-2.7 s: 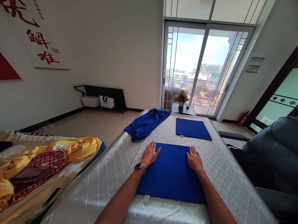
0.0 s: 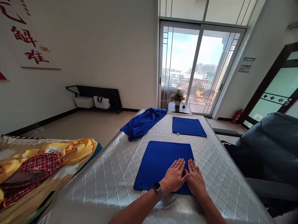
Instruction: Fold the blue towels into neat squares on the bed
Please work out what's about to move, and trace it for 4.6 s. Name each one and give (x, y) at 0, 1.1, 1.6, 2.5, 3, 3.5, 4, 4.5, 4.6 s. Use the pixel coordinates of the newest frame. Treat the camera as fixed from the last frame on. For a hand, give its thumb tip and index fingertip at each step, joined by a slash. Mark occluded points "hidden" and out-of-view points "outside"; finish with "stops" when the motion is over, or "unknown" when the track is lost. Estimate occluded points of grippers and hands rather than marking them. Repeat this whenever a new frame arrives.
left hand: (187, 175)/(186, 162) (167, 175)/(164, 161) (172, 182)/(170, 166) (162, 172)/(158, 159) (169, 159)/(165, 150) (155, 157)/(150, 149) (154, 157)/(150, 148) (175, 151)/(170, 143) (183, 152)/(180, 145)
right hand: (186, 172)/(186, 163) (186, 183)/(189, 171) (186, 182)/(189, 171) unknown

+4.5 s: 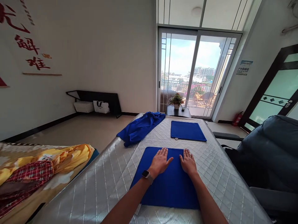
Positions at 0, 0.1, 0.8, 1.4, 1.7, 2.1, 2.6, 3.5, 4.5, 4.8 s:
left hand: (173, 158)/(168, 149) (181, 159)/(179, 151) (152, 153)/(148, 147) (153, 154)/(148, 147) (153, 153)/(149, 147) (159, 151)/(153, 146) (176, 158)/(174, 150) (156, 154)/(152, 146) (170, 160)/(170, 152) (179, 167)/(177, 157)

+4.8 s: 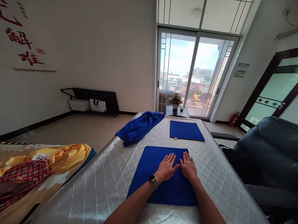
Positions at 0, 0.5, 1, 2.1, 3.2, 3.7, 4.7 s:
left hand: (179, 165)/(177, 156) (154, 159)/(150, 151) unknown
right hand: (181, 160)/(184, 153) (181, 160)/(184, 153) (182, 165)/(185, 157) (182, 168)/(185, 160) (183, 189)/(186, 177) (184, 190)/(186, 177) (194, 203)/(192, 201)

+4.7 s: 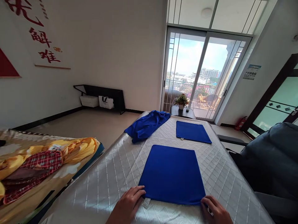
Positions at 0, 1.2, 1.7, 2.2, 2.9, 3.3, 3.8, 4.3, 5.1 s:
blue towel: (172, 172) (186, 187) (196, 177) (199, 112) (192, 131) stops
blue towel: hidden hidden hidden hidden hidden hidden (148, 125) (147, 125) (173, 133)
left hand: (141, 197)/(147, 194) (136, 188)/(144, 180) (164, 142)/(165, 140) (181, 105)/(179, 104) (178, 135)/(178, 136) (183, 139)/(183, 134) (160, 133)/(158, 131) (152, 132)/(151, 131) (174, 123)/(173, 124)

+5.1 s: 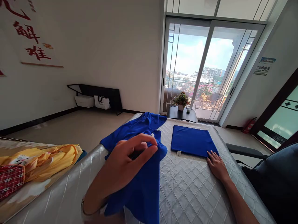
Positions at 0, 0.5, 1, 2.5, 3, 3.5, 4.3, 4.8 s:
blue towel: (142, 180) (151, 216) outside outside outside outside (165, 198) (166, 216)
right hand: (208, 158)/(207, 151) (210, 158)/(209, 152) (189, 200)/(186, 198) outside unknown

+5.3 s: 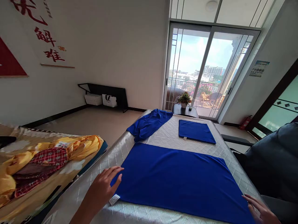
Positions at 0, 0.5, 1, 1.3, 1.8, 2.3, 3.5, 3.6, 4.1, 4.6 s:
left hand: (122, 176)/(125, 170) (143, 149)/(143, 144) (143, 149)/(142, 143) stops
right hand: (247, 204)/(241, 197) (209, 162)/(209, 156) (213, 162)/(216, 157) (215, 162)/(217, 157) (165, 157)/(166, 151) (213, 163)/(216, 157) (203, 159)/(203, 154) (186, 156)/(186, 151) (178, 158)/(179, 151) (217, 164)/(220, 159)

